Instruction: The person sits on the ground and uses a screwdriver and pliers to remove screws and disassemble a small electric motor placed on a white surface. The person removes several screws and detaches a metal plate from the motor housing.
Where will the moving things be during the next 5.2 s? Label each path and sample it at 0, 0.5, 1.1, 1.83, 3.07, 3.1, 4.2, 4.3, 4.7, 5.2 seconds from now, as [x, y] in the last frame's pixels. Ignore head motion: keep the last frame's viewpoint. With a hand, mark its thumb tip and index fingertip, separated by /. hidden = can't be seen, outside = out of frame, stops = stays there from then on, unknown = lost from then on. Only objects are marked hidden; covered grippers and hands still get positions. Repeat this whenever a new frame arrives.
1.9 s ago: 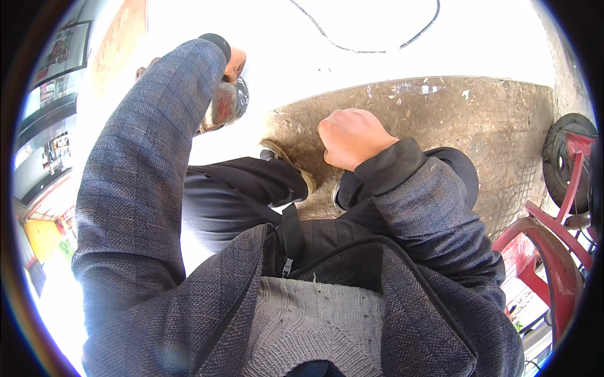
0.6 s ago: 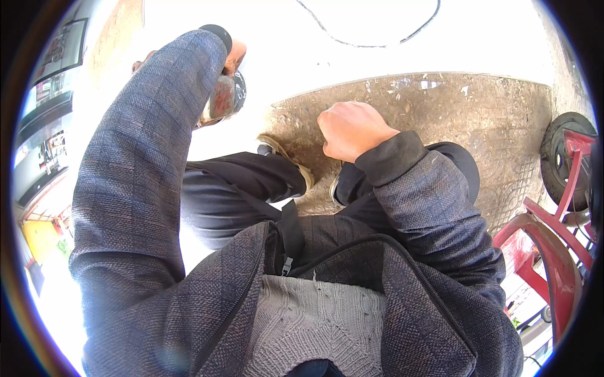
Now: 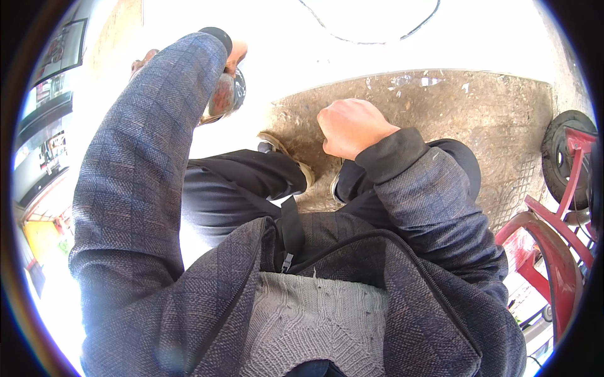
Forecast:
left hand: [229, 78]/[232, 69] [231, 78]/[231, 69] [229, 79]/[232, 68] [230, 78]/[232, 68] [231, 80]/[232, 69] [232, 79]/[232, 69] [299, 47]/[296, 50] [306, 51]/[304, 54] [315, 59]/[313, 61] [310, 103]/[305, 97]
right hand: [336, 132]/[338, 133] [336, 132]/[338, 133] [336, 133]/[339, 133] [337, 135]/[339, 134] [338, 135]/[339, 134] [338, 134]/[339, 134] [338, 136]/[339, 135] [338, 137]/[339, 135] [336, 141]/[339, 133] [344, 127]/[349, 117]

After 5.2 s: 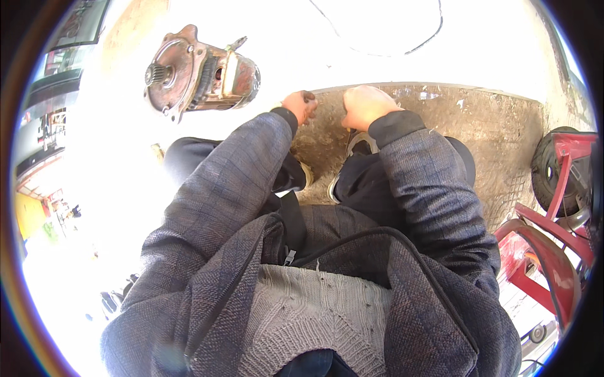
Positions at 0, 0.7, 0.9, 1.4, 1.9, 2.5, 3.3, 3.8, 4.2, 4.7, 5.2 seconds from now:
screwdriver with black and yellow handle: hidden [332, 58] [313, 90] [286, 115] [285, 116] [286, 113] [287, 100] [288, 103] [284, 110] [284, 107] [280, 107]
left hand: [318, 102]/[313, 98] [252, 100]/[243, 96] [229, 92]/[227, 90] [222, 90]/[226, 92] [242, 101]/[250, 94] [240, 99]/[248, 94] [229, 107]/[222, 102] [227, 108]/[222, 100] [229, 105]/[222, 99] [229, 108]/[223, 100] [227, 111]/[221, 103]
right hand: [350, 120]/[355, 113] [354, 67]/[348, 57] [330, 102]/[326, 97] [304, 123]/[309, 119] [302, 127]/[308, 123] [302, 125]/[307, 117] [301, 106]/[301, 100] [299, 106]/[304, 108] [300, 107]/[297, 110] [296, 106]/[292, 107] [296, 117]/[286, 102]

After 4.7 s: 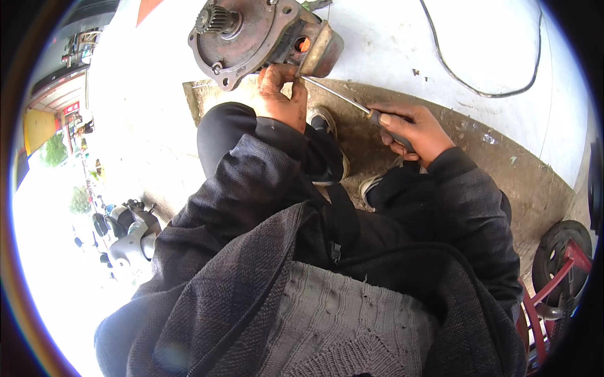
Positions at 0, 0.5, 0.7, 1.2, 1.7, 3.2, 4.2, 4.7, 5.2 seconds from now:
screwdriver with black and yellow handle: [370, 114] [366, 113] [362, 123] [425, 65] [386, 40] [378, 51] stops
green-handled pliers: hidden hidden hidden hidden hidden hidden [378, 112] [344, 121] [343, 112]
left hand: [297, 82]/[293, 72] [294, 85]/[291, 75] [296, 84]/[291, 73] [297, 78]/[295, 73] [308, 89]/[298, 80] [340, 90]/[323, 83] [402, 121]/[391, 95] [341, 104]/[342, 100] [330, 89]/[340, 91]
right hand: [384, 120]/[373, 112] [377, 128]/[373, 107] [371, 130]/[368, 111] [424, 80]/[432, 65] [388, 63]/[386, 47] [332, 7]/[331, 2] [375, 75]/[384, 57] [353, 143]/[359, 145] [353, 139]/[345, 122]

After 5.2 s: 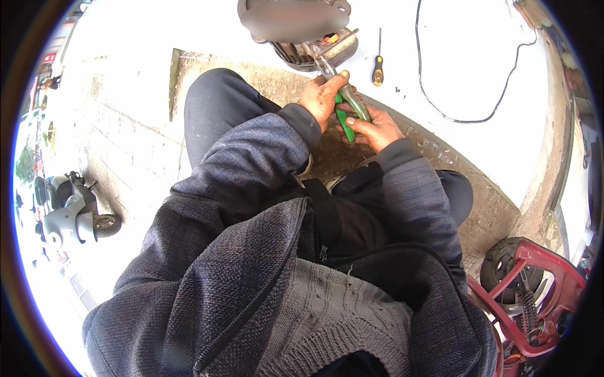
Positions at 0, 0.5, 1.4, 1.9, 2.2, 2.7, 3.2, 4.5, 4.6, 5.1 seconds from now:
green-handled pliers: [345, 98] [340, 91] [349, 104] [343, 91] [347, 89] [381, 102] [379, 96] [374, 103] [376, 98] [374, 98]
left hand: [344, 75]/[347, 81] [348, 76]/[352, 82] [345, 74]/[346, 78] [346, 73]/[349, 78] [343, 76]/[344, 80] [342, 77]/[339, 81] [310, 69]/[308, 61] [306, 74]/[308, 53] stops
right hand: [348, 122]/[341, 109] [349, 112]/[340, 109] [358, 113]/[337, 106] [360, 106]/[342, 102] [338, 111]/[341, 104] [341, 124]/[338, 107] [339, 114]/[343, 106] [338, 111]/[339, 104] [345, 110]/[349, 100] [352, 110]/[356, 94]

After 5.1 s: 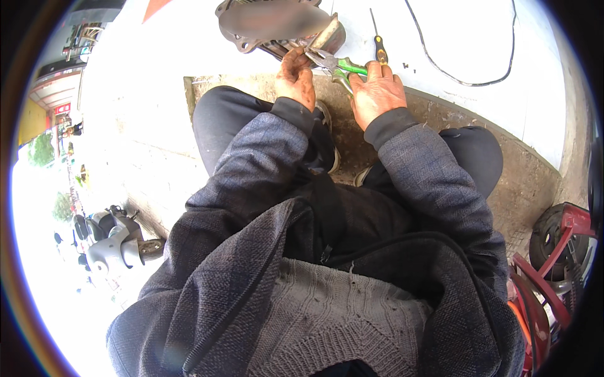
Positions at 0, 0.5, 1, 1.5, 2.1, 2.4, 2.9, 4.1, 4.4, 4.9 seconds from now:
screwdriver with black and yellow handle: [378, 43] [378, 43] [378, 43] [378, 43] [375, 41] [383, 27] [366, 106] [368, 92] [368, 88] [368, 87]
green-handled pliers: [341, 69] [341, 71] [495, 84] [492, 90] stops
left hand: [306, 70]/[302, 51] [306, 64]/[303, 52] [300, 46]/[299, 52] [301, 49]/[304, 54] [307, 57]/[305, 55] [308, 55]/[302, 56] [327, 61]/[334, 58] [323, 55]/[331, 55] [330, 56]/[338, 64] [328, 58]/[334, 63]
right hand: [357, 95]/[358, 78] [359, 97]/[359, 79] [487, 93]/[496, 95] [428, 61]/[432, 55] [372, 67]/[373, 57] [387, 37]/[393, 34] [386, 122]/[383, 118] [383, 108]/[387, 97] [383, 100]/[387, 92] [381, 99]/[389, 87]

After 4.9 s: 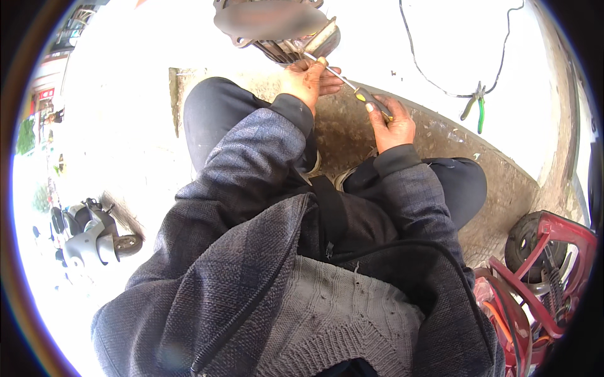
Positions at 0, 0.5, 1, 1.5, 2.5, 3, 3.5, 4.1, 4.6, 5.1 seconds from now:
screwdriver with black and yellow handle: [359, 92] [359, 92] [360, 91] [360, 92] [359, 90] [359, 89] [357, 90] [371, 89] [473, 85] [462, 93]
left hand: [322, 61]/[327, 66] [319, 56]/[324, 62] [316, 55]/[324, 59] [318, 54]/[323, 60] [320, 56]/[327, 62] [319, 55]/[329, 61] [320, 56]/[328, 60] [302, 51]/[304, 56] [301, 55]/[308, 60] [295, 66]/[294, 58]
right hand: [370, 104]/[379, 93] [371, 103]/[375, 94] [376, 102]/[379, 91] [373, 101]/[371, 94] [371, 104]/[372, 96] [368, 102]/[373, 86] [365, 105]/[372, 89] [384, 103]/[389, 87] [471, 90]/[475, 85] [468, 111]/[481, 113]

